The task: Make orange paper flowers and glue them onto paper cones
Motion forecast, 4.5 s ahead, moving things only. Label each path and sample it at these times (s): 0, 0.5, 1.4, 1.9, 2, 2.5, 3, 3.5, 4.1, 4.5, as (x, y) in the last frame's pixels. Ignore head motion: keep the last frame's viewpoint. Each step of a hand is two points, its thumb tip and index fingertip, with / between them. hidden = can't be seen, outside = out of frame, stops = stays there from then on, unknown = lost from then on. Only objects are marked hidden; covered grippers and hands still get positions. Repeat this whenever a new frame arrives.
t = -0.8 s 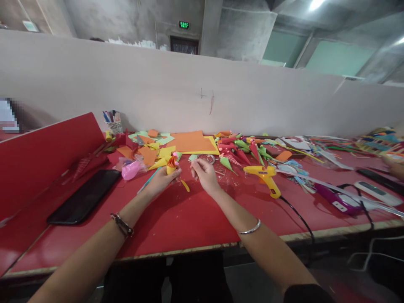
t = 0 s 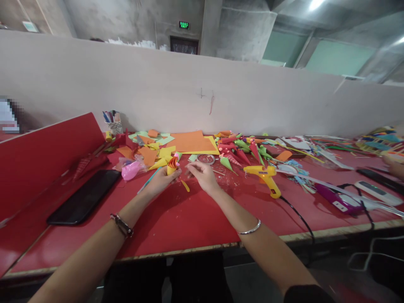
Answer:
yellow paper cone with flowers: (172, 166) (176, 166) (180, 172) (180, 172) (179, 172) (179, 169) (178, 167) (180, 165) (178, 164) (174, 168)
left hand: (182, 171)/(178, 177) (183, 171)/(183, 176) (184, 178)/(178, 182) (182, 177)/(180, 180) (183, 177)/(181, 180) (184, 173)/(179, 180) (181, 168)/(180, 184) (183, 171)/(186, 173) (183, 173)/(183, 173) (184, 178)/(182, 180)
right hand: (189, 166)/(186, 169) (191, 166)/(187, 164) (191, 165)/(187, 164) (188, 168)/(182, 167) (189, 167)/(182, 164) (190, 165)/(190, 157) (184, 172)/(183, 172) (184, 170)/(186, 174) (189, 166)/(189, 166) (190, 166)/(186, 166)

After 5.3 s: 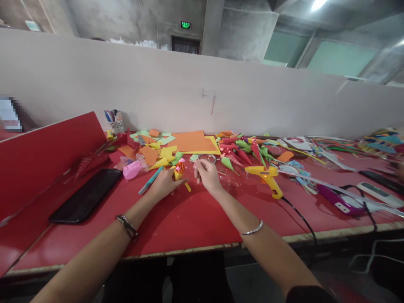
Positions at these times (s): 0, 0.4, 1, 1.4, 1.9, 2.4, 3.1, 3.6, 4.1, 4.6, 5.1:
yellow paper cone with flowers: (179, 172) (181, 174) (180, 174) (180, 173) (174, 170) (175, 168) (169, 166) (177, 172) (192, 159) (195, 144) (226, 123)
left hand: (187, 179)/(176, 183) (189, 183)/(179, 186) (189, 182)/(180, 188) (189, 182)/(179, 187) (185, 175)/(180, 180) (186, 174)/(183, 181) (185, 171)/(182, 176) (187, 183)/(183, 184) (190, 179)/(180, 184) (180, 168)/(177, 181) (180, 169)/(177, 174)
right hand: (195, 161)/(195, 169) (194, 162)/(193, 170) (193, 163)/(196, 165) (194, 163)/(191, 163) (192, 171)/(187, 167) (187, 172)/(187, 170) (186, 172)/(181, 168) (180, 179)/(179, 171) (195, 160)/(194, 159) (199, 150)/(197, 150) (227, 132)/(227, 132)

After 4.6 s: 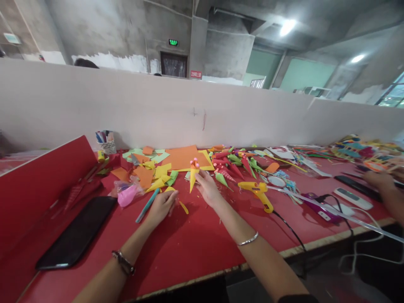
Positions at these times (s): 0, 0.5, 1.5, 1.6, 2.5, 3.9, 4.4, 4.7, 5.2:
yellow paper cone with flowers: (193, 174) (219, 145) (235, 157) (239, 162) stops
plastic bag of pink clay: (128, 195) (128, 195) (128, 195) (128, 195) (130, 190) (136, 213) (137, 222) (134, 225) (134, 229)
left hand: (178, 191)/(175, 204) (178, 193)/(175, 197) (177, 191)/(179, 189) (181, 196)/(181, 202) (141, 195)/(137, 181) (141, 203)/(140, 203) (145, 224)/(146, 211) (145, 227)/(146, 208) (143, 230)/(150, 214)
right hand: (195, 174)/(194, 172) (219, 149)/(220, 149) (235, 153)/(236, 152) unknown

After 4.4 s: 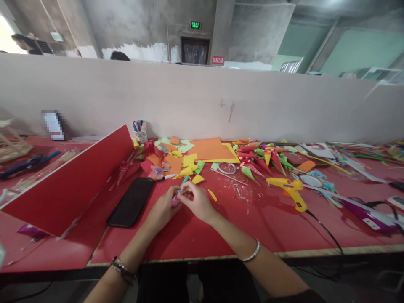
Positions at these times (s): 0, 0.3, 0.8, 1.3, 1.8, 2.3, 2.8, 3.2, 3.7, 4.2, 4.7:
plastic bag of pink clay: (176, 200) (175, 202) (177, 206) (178, 205) (166, 194) (168, 191) (164, 189) (164, 189) (163, 198) stops
orange paper sheet: (208, 149) (208, 149) (208, 149) (208, 149) (208, 149) (207, 146) (208, 146) (208, 146) (219, 131) (213, 215) (227, 222)
left hand: (180, 203)/(181, 192) (182, 205)/(182, 190) (181, 208)/(185, 195) (186, 208)/(187, 201) (167, 194)/(164, 180) (172, 194)/(171, 194) (170, 197)/(171, 197) (171, 197)/(172, 198) (177, 193)/(172, 180) (192, 199)/(195, 194) (211, 226)/(210, 219)
right hand: (179, 196)/(179, 194) (177, 200)/(174, 199) (180, 206)/(175, 208) (181, 209)/(178, 207) (203, 167)/(199, 167) (202, 160)/(204, 154) (202, 161)/(204, 158) (207, 160)/(205, 161) (232, 135)/(231, 130) (247, 198)/(243, 190) (251, 207)/(246, 201)

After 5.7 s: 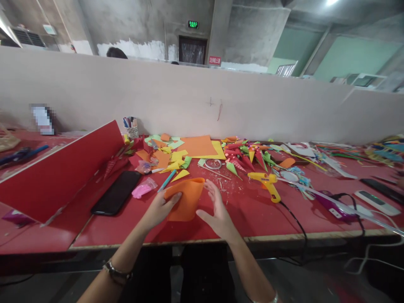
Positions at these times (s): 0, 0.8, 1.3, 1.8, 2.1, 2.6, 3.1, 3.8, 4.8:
orange paper sheet: (184, 199) (190, 202) (190, 202) (189, 204) (187, 207) (187, 212) (190, 212) (186, 216) (190, 237)
left hand: (182, 193)/(184, 193) (189, 216)/(191, 223) (188, 214)/(191, 220) (188, 215)/(185, 225) (187, 216)/(189, 213) (185, 204)/(188, 207) (191, 217)/(195, 213) (185, 198)/(186, 201) (184, 215)/(185, 217)
right hand: (199, 211)/(208, 182) (195, 199)/(194, 195) (194, 198)/(193, 195) (204, 190)/(200, 197) (201, 190)/(200, 201) (203, 191)/(202, 203) (208, 190)/(207, 203) (203, 194)/(203, 206) (185, 214)/(197, 224)

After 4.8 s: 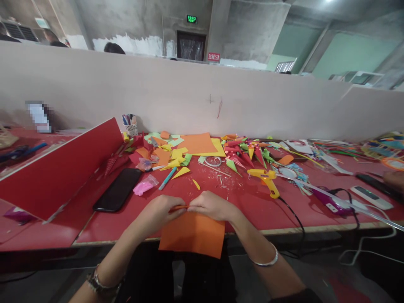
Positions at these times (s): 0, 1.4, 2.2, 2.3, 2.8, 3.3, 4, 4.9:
orange paper sheet: (193, 231) (186, 218) (189, 227) (191, 227) (197, 218) (200, 226) (187, 216) (224, 199)
left hand: (185, 211)/(186, 212) (176, 199)/(172, 210) (181, 202)/(179, 208) (175, 203)/(172, 209) (178, 198)/(171, 211) (185, 201)/(173, 212) (175, 196)/(174, 198) (193, 192)/(202, 183)
right hand: (187, 209)/(199, 219) (216, 188)/(214, 192) (194, 201)/(196, 205) (197, 200)/(200, 205) (205, 194)/(204, 199) (195, 201)/(192, 203) (191, 196)/(193, 200) (239, 186)/(238, 193)

